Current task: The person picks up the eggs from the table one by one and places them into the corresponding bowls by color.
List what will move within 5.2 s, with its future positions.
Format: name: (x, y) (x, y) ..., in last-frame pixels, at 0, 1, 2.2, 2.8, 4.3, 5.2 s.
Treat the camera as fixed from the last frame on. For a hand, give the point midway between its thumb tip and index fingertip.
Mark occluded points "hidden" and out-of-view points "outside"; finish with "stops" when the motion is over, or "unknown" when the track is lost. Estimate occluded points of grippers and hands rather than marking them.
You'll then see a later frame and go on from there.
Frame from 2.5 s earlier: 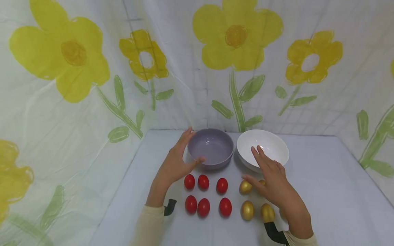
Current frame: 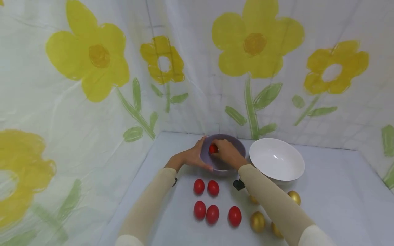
red egg: (235, 216) (235, 216) (236, 214) (234, 197) hidden (222, 151)
right hand: (209, 150) (215, 140) (231, 217) (230, 199) (231, 155) (220, 153)

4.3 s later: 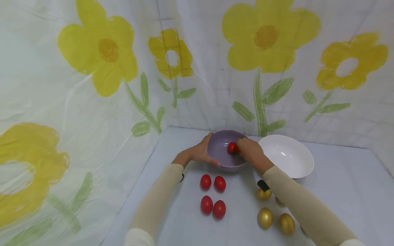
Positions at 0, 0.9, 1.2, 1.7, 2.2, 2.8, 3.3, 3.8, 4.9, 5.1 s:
red egg: (219, 209) (219, 209) (219, 209) (219, 209) (219, 209) (219, 209) (219, 209) (221, 208) (247, 141) (242, 143)
right hand: (238, 151) (227, 150) (227, 150) (229, 147) (238, 142) (231, 172) (217, 205) (217, 210) (243, 143) (240, 145)

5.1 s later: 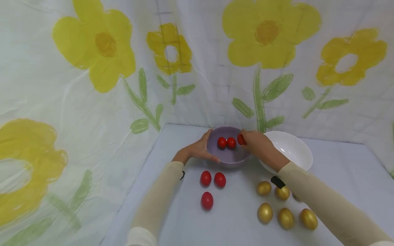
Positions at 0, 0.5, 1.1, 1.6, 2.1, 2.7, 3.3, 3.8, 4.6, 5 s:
red egg: (207, 201) (207, 201) (207, 201) (207, 201) (207, 201) (207, 201) (207, 201) (208, 202) (208, 201) (215, 184)
right hand: (240, 141) (237, 146) (234, 146) (235, 145) (234, 131) (218, 148) (206, 194) (204, 204) (204, 203) (213, 185)

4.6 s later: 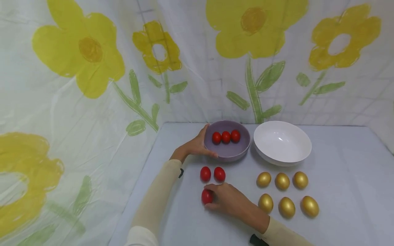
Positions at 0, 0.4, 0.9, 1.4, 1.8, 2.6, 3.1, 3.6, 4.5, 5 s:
red egg: (207, 197) (213, 180) (224, 142) (221, 142) (221, 147) stops
right hand: (203, 199) (209, 181) (220, 144) (218, 145) (218, 150) (218, 150) (220, 151) (218, 146) (213, 133) (211, 168)

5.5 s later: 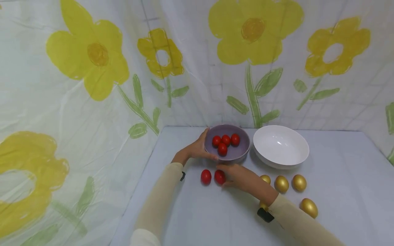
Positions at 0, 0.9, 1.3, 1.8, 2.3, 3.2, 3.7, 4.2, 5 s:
red egg: (220, 177) (220, 177) (221, 173) (229, 124) (233, 136) (231, 148) stops
right hand: (217, 179) (217, 180) (218, 175) (227, 129) (230, 138) (230, 151) (230, 151) (230, 151) (224, 140)

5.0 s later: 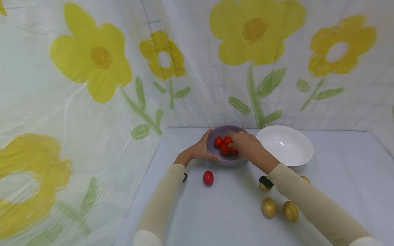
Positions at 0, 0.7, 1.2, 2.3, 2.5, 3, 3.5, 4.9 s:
red egg: (208, 178) (208, 178) (208, 178) (209, 178) (211, 182) (223, 161) (228, 142) (228, 154)
right hand: (226, 141) (203, 141) (202, 173) (207, 180) (208, 184) (220, 162) (227, 145) (227, 156)

